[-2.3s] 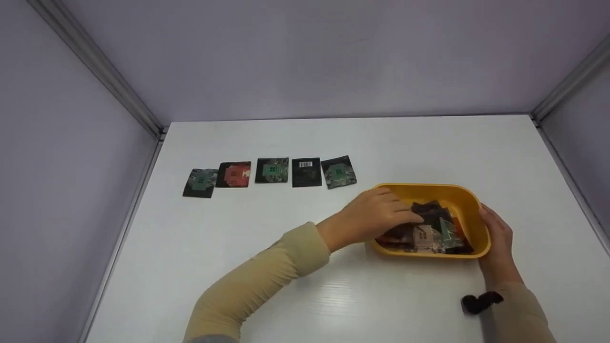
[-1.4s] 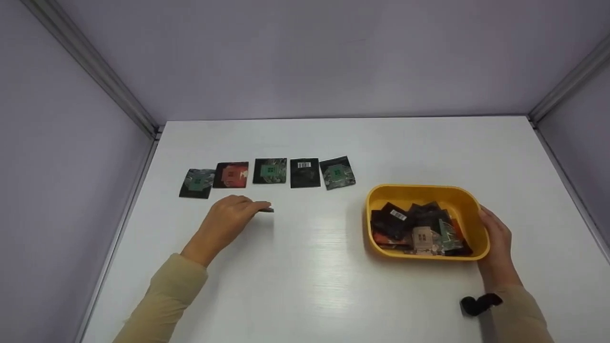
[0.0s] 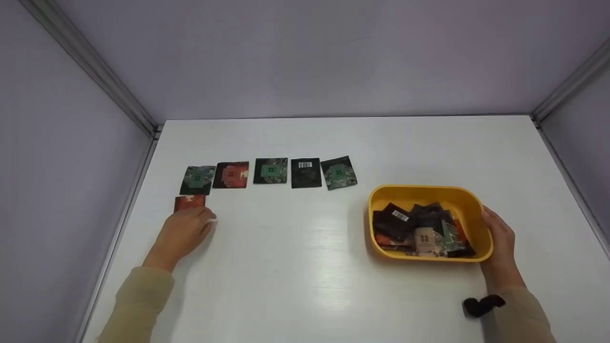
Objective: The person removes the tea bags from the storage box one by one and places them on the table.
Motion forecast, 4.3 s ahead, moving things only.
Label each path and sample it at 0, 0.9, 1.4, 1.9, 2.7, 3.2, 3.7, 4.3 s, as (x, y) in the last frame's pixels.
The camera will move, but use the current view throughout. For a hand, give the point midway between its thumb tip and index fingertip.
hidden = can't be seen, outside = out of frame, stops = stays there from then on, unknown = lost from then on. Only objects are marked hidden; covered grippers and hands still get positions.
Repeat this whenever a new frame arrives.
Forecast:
light green and black tea bag: (394, 221) (394, 221) (394, 221) hidden hidden hidden (385, 216) (281, 212)
left hand: (216, 219) (335, 209) (390, 216) (408, 223) (409, 223) (407, 216) (368, 209) (284, 202)

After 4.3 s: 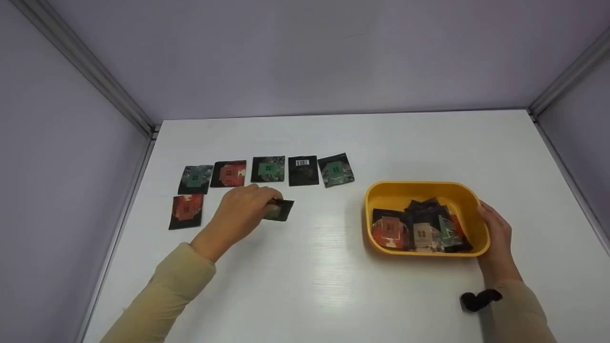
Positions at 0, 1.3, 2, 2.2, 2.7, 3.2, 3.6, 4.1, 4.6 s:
light green and black tea bag: (275, 210) (224, 211) (226, 209) (218, 204) stops
red and black tea bag: (390, 231) (390, 231) (390, 231) (390, 231) (390, 231) (390, 231) (390, 231) (390, 231) (399, 243)
left hand: (280, 200) (231, 195) (230, 190) (237, 186) (279, 178) (340, 202) (384, 212) (411, 221) (411, 227)

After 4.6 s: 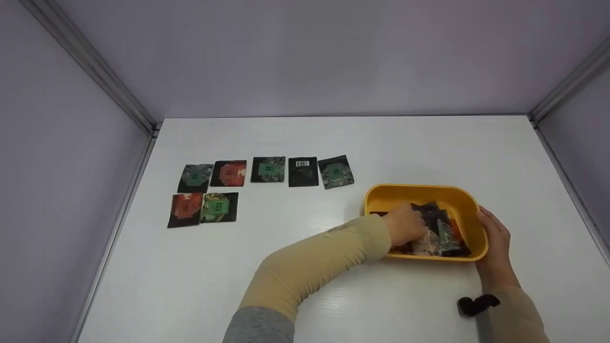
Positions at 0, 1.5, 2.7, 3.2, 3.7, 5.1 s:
red and black tea bag: (396, 247) (358, 222) (260, 212) (259, 204) (260, 202) (253, 200)
left hand: (409, 230) (364, 218) (276, 200) (272, 189) (271, 184) (377, 196)

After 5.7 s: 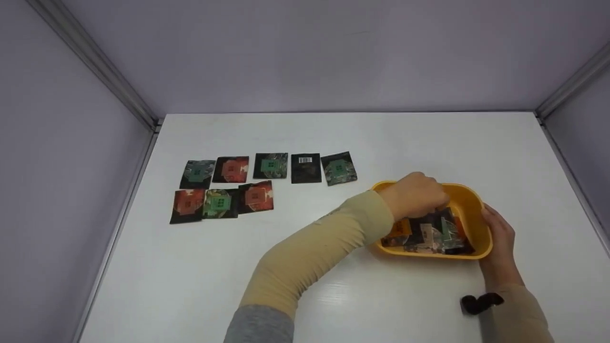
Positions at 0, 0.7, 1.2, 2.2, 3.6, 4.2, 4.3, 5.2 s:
orange and black tea bag: (399, 230) hidden hidden (376, 199) (286, 201) stops
left hand: (432, 206) (417, 226) unknown

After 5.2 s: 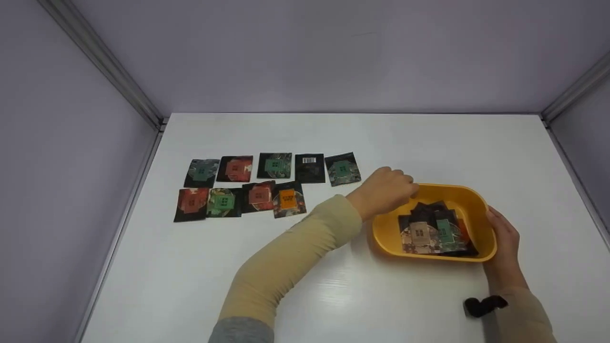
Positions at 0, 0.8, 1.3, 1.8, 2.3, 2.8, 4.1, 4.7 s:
beige and black tea bag: (419, 234) (406, 225) (398, 220) (391, 214) (383, 208) (383, 196) (326, 193) (319, 193)
left hand: (410, 195) (440, 234) (431, 237) unknown

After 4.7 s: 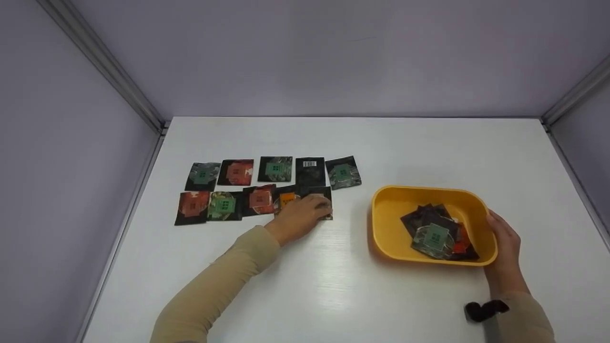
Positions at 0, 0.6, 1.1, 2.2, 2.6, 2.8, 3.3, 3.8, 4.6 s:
dark green and black tea bag: (435, 237) (435, 237) (435, 237) (441, 251) (445, 230) (445, 231) (446, 227) (431, 219) (401, 200)
left hand: (328, 213) (344, 214) (388, 220) (438, 237) (439, 239) (439, 242) (446, 244) (448, 239) (399, 202)

